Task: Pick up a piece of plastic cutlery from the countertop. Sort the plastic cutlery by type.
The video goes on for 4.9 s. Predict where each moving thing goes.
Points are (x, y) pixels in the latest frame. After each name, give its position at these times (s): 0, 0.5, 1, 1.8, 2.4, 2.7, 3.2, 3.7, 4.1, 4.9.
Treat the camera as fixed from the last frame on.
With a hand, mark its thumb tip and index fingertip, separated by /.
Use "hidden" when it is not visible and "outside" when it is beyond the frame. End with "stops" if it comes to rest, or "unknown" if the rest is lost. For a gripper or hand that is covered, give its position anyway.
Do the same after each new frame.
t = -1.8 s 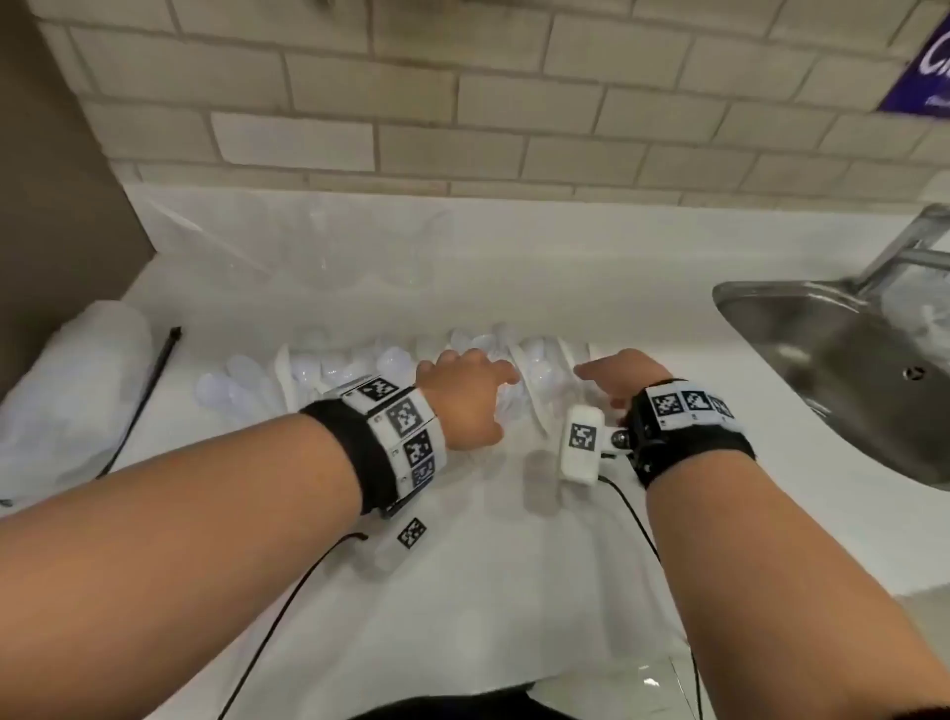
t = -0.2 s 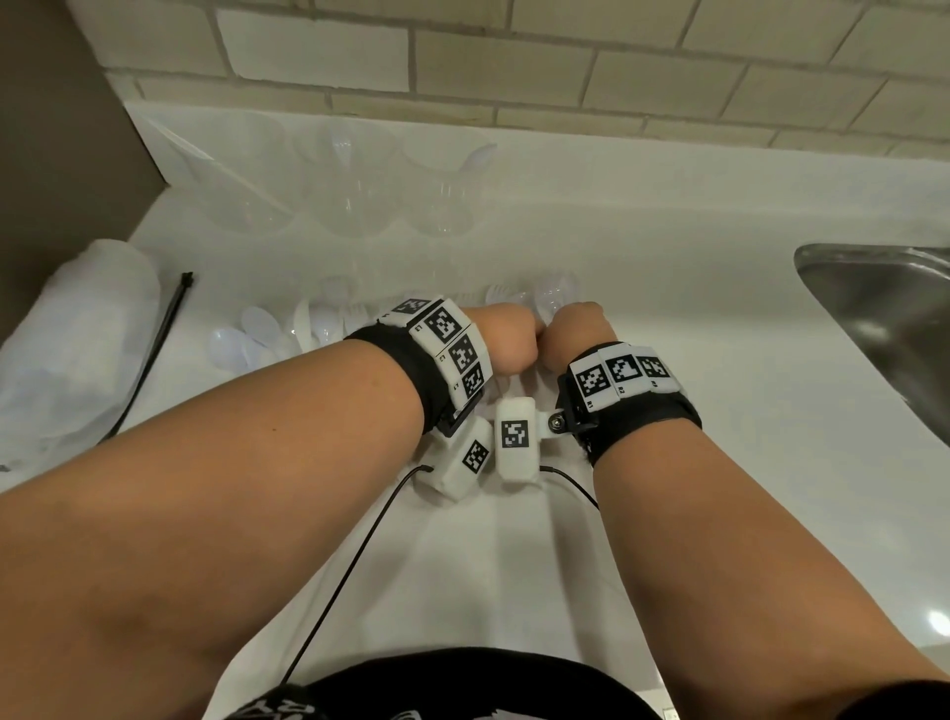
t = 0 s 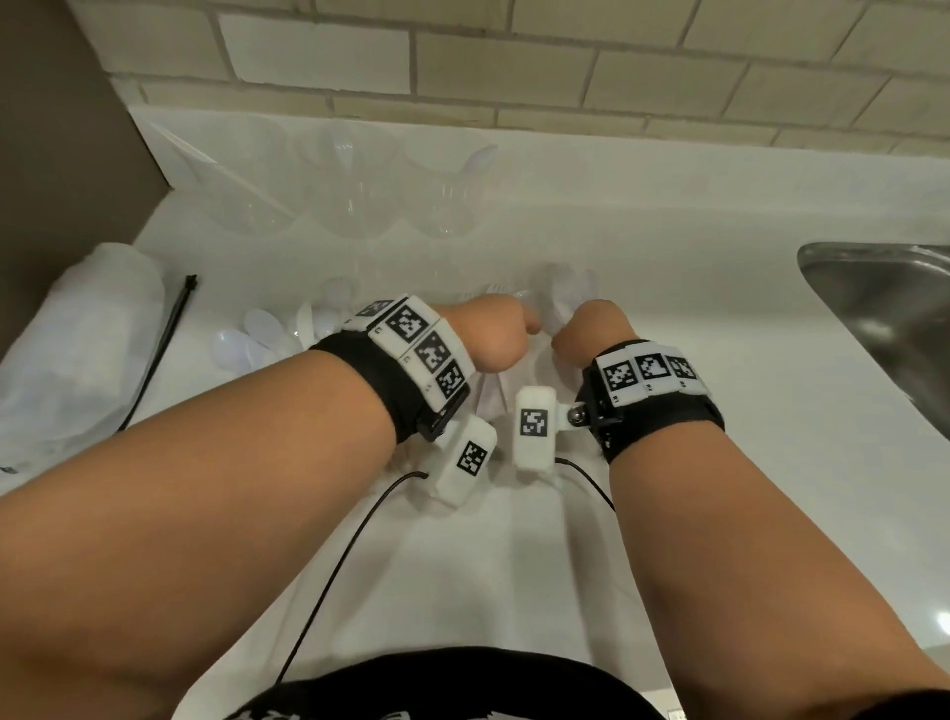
bunch of white plastic cutlery: (561, 297) (533, 174) (300, 153) (317, 207) (266, 298) (249, 283) (205, 268) (235, 297) (242, 307) (254, 315)
few white plastic knives: hidden hidden hidden hidden hidden hidden hidden hidden (312, 216) (285, 222)
left hand: (505, 332)/(536, 323) (443, 298)/(466, 312) (312, 305)/(373, 329) (283, 284)/(342, 285) (311, 277)/(306, 235) (274, 226)/(265, 208) (254, 239)/(289, 257) (281, 280)/(311, 276) (285, 281)/(316, 277) (308, 308)/(312, 312)
right hand: (569, 334)/(578, 333) (500, 220)/(504, 181) (260, 221)/(287, 146) (278, 260)/(278, 242) (272, 376)/(242, 349) (270, 390)/(262, 357) (231, 374)/(259, 372) (290, 229)/(279, 235) (309, 165)/(308, 182) (200, 237)/(247, 253)

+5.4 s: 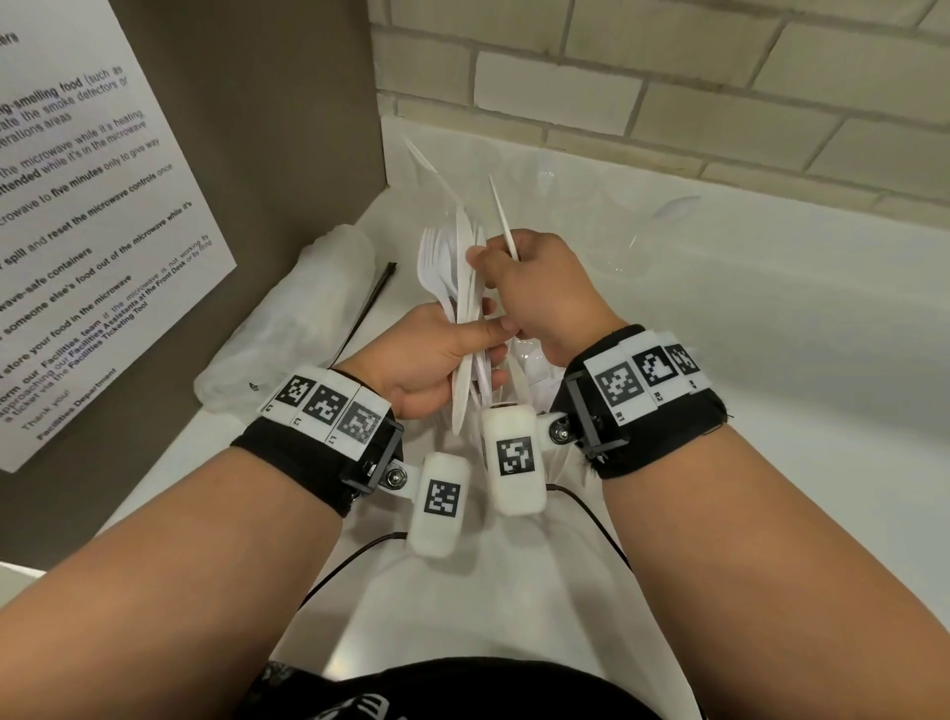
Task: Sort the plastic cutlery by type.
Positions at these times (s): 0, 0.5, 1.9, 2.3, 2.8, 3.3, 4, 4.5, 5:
bunch of white plastic cutlery: (457, 312) (454, 300) (374, 297) (395, 307) (447, 309) (452, 306) stops
few white plastic knives: (508, 245) (490, 307) (459, 104) (450, 168) stops
few translucent plastic forks: hidden hidden hidden hidden hidden (478, 282) (517, 199) stops
left hand: (521, 328)/(518, 321) (483, 290)/(516, 316) (401, 297)/(413, 303) (420, 298)/(429, 297) (481, 320)/(479, 298) (456, 289)/(473, 283) (475, 320)/(479, 298) (459, 310)/(467, 307) (467, 315)/(479, 315)
right hand: (475, 244)/(476, 263) (486, 247)/(478, 262) (445, 106)/(452, 102) (451, 97)/(469, 77) (408, 270)/(434, 257) (479, 250)/(466, 254) (505, 169)/(505, 181) (475, 187)/(515, 183) (500, 200)/(499, 204)

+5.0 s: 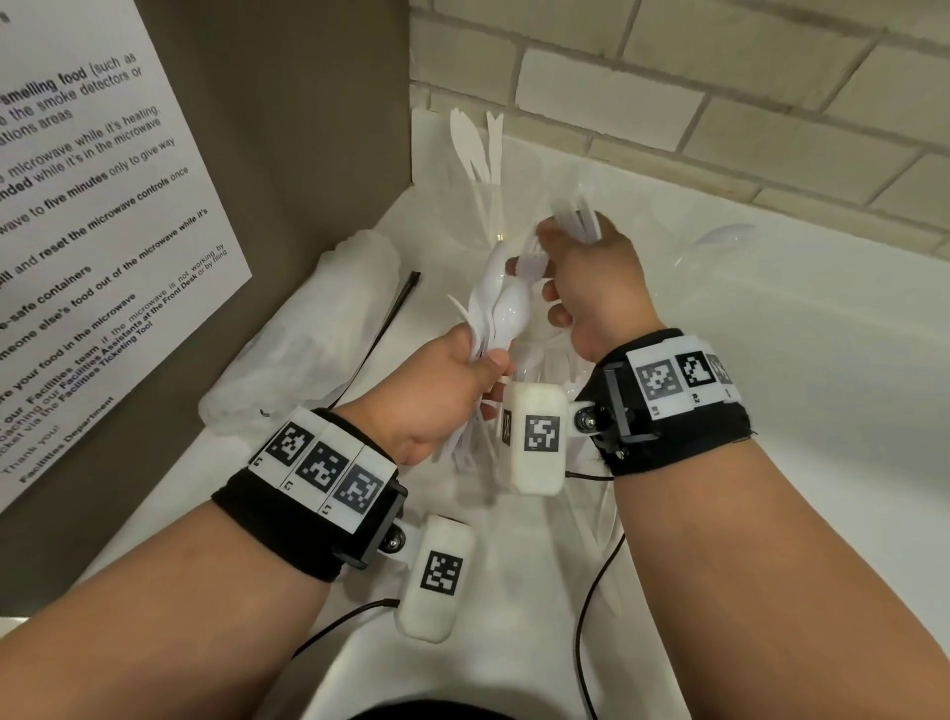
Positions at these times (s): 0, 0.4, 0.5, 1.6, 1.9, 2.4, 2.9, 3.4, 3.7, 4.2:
bunch of white plastic cutlery: (490, 338) (474, 329) (472, 330) (473, 327) (467, 313) (476, 317) (511, 323) (541, 363) (551, 372) (591, 355)
few translucent plastic forks: (576, 227) (559, 215) (519, 256) (709, 83) (659, 68) (585, 202) stops
left hand: (503, 349)/(514, 346) (491, 336)/(491, 345) (487, 330)/(482, 331) (480, 321)/(501, 330) (471, 316)/(494, 323) (481, 318)/(503, 326) (532, 324)/(547, 319) (556, 358)/(573, 374) (562, 362)/(581, 386) (589, 376)/(599, 406)
right hand: (549, 224)/(547, 229) (502, 225)/(528, 207) (456, 287)/(492, 279) (713, 47)/(712, 21) (633, 45)/(636, 50) (598, 106)/(622, 106) (522, 242)/(522, 217) (582, 272)/(574, 284) (573, 289)/(568, 311) (570, 338)/(578, 335)

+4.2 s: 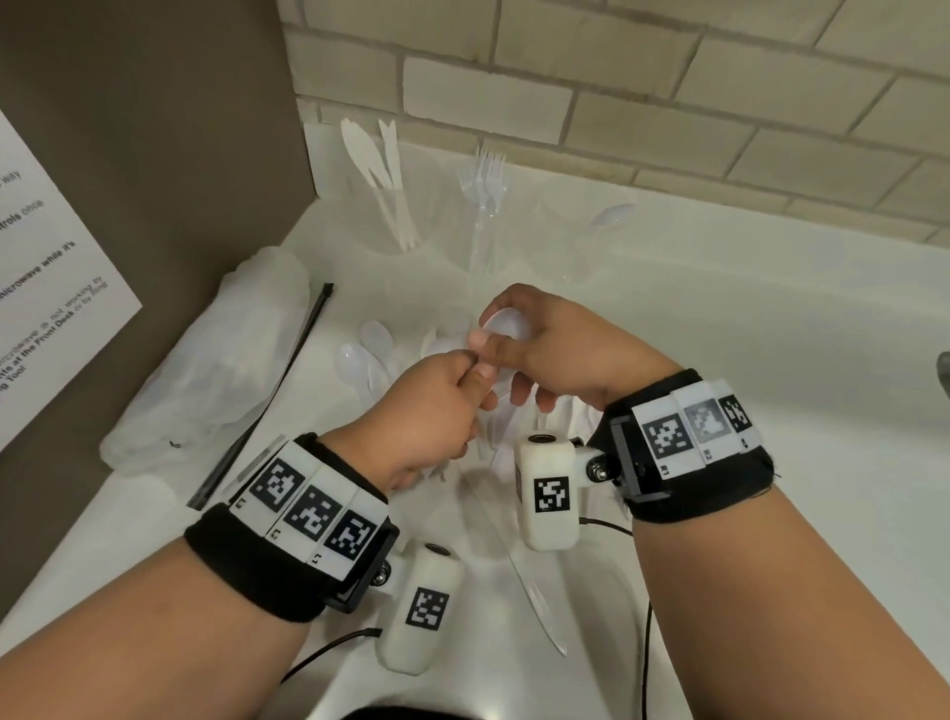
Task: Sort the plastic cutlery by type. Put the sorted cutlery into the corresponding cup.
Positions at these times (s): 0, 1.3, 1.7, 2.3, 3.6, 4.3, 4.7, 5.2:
bunch of white plastic cutlery: (497, 338) (598, 224) stops
single white plastic knife: (527, 582) (527, 582) (515, 613) (542, 451) hidden hidden hidden hidden
bunch of mixed plastic forks, spoons and knives: (529, 417) (529, 417) (529, 417) (569, 410) (533, 359) (525, 354) (527, 351) (554, 232)
left hand: (493, 358)/(506, 384) (509, 489)/(524, 475) (484, 556)/(510, 572) (521, 411)/(559, 425) (524, 393)/(548, 386) (520, 401)/(548, 396) (515, 404)/(556, 381) (486, 329)/(509, 343)
right hand: (470, 325)/(480, 322) (617, 217)/(632, 205) (608, 399)/(632, 410) (587, 427)/(607, 441) (535, 390)/(540, 385) (548, 371)/(551, 370) (549, 374)/(558, 367) (538, 265)/(541, 250)

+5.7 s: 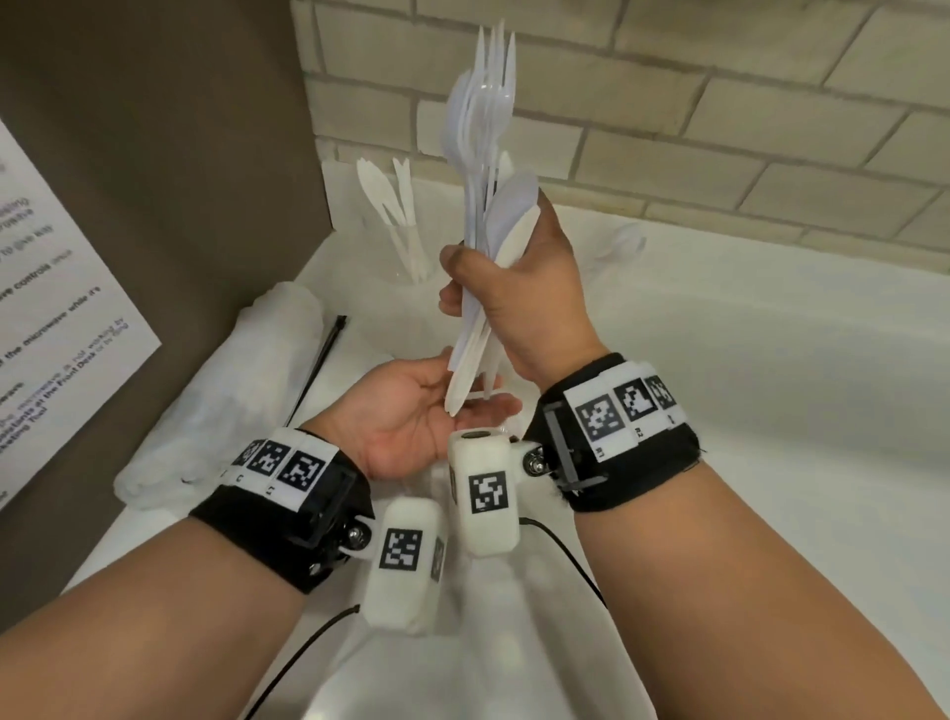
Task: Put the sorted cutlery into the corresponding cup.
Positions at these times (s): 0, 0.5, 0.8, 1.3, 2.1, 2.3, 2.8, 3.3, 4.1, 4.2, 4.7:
bunch of mixed plastic forks, spoons and knives: (484, 223) (484, 237) (453, 293) (445, 359) (498, 270) (465, 291) (416, 341) (381, 315) (400, 357) (397, 355) (406, 364)
few white plastic knives: hidden hidden hidden hidden hidden hidden hidden hidden (451, 339) (458, 337) (474, 305)
left hand: (460, 359)/(498, 375) (436, 321)/(484, 329) (359, 213)/(397, 207) (439, 244)/(458, 234) (385, 289)/(458, 347) (392, 300)/(470, 338) (466, 329)/(472, 326) (413, 290)/(423, 322) (422, 323)/(453, 350) (417, 317)/(456, 339) (436, 338)/(457, 344)
right hand: (451, 251)/(477, 212) (437, 284)/(468, 263) (445, 345)/(445, 343) (409, 403)/(408, 384) (438, 285)/(460, 288) (408, 317)/(423, 299) (401, 413)/(379, 369) (375, 426)/(387, 417) (432, 297)/(439, 317) (448, 286)/(445, 303) (438, 299)/(442, 303)

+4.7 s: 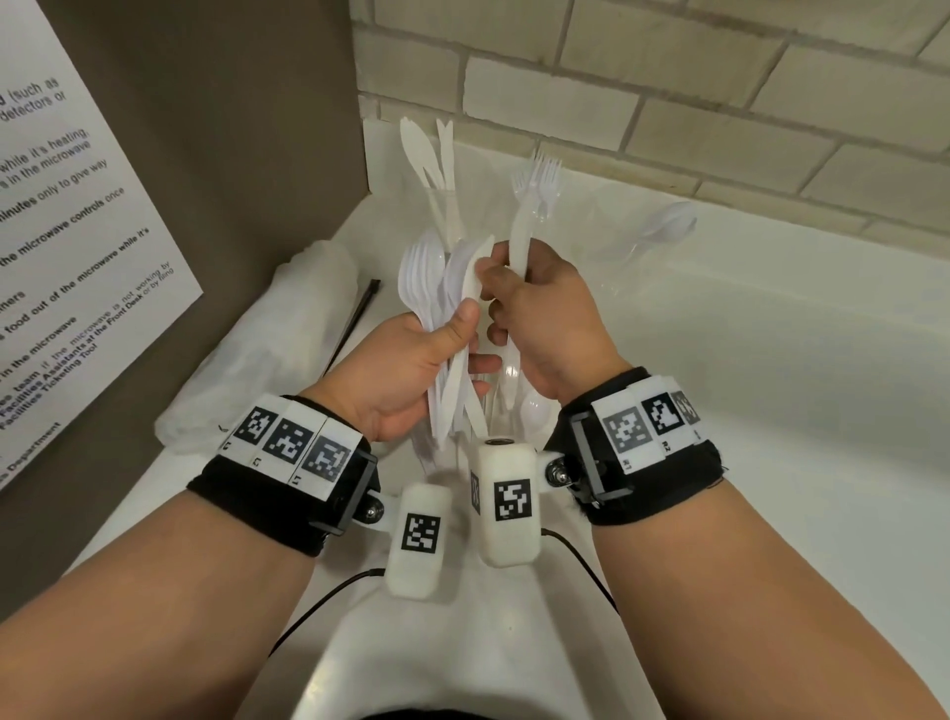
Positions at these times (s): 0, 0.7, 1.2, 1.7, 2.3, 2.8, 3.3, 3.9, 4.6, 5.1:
bunch of mixed plastic forks, spoons and knives: (444, 330) (430, 345) (461, 366) (444, 344) (437, 347) (396, 343) (337, 322) (350, 323) (391, 300) (410, 301)
few white plastic knives: (517, 275) (534, 268) (519, 262) (552, 273) (549, 260) (553, 205) (499, 15) (431, 165) stops
left hand: (478, 305)/(497, 313) (489, 330)/(472, 341) (510, 377)/(515, 377) (482, 339)/(495, 356) (473, 326)/(498, 332) (427, 325)/(443, 328) (370, 302)/(380, 306) (380, 304)/(392, 307) (426, 285)/(442, 293) (448, 288)/(449, 303)
right hand: (480, 265)/(484, 270) (480, 231)/(489, 221) (449, 300)/(466, 278) (482, 293)/(492, 243) (505, 235)/(495, 246) (550, 160)/(529, 168) outside (413, 102)/(449, 100) (396, 235)/(401, 257) (417, 241)/(417, 245)

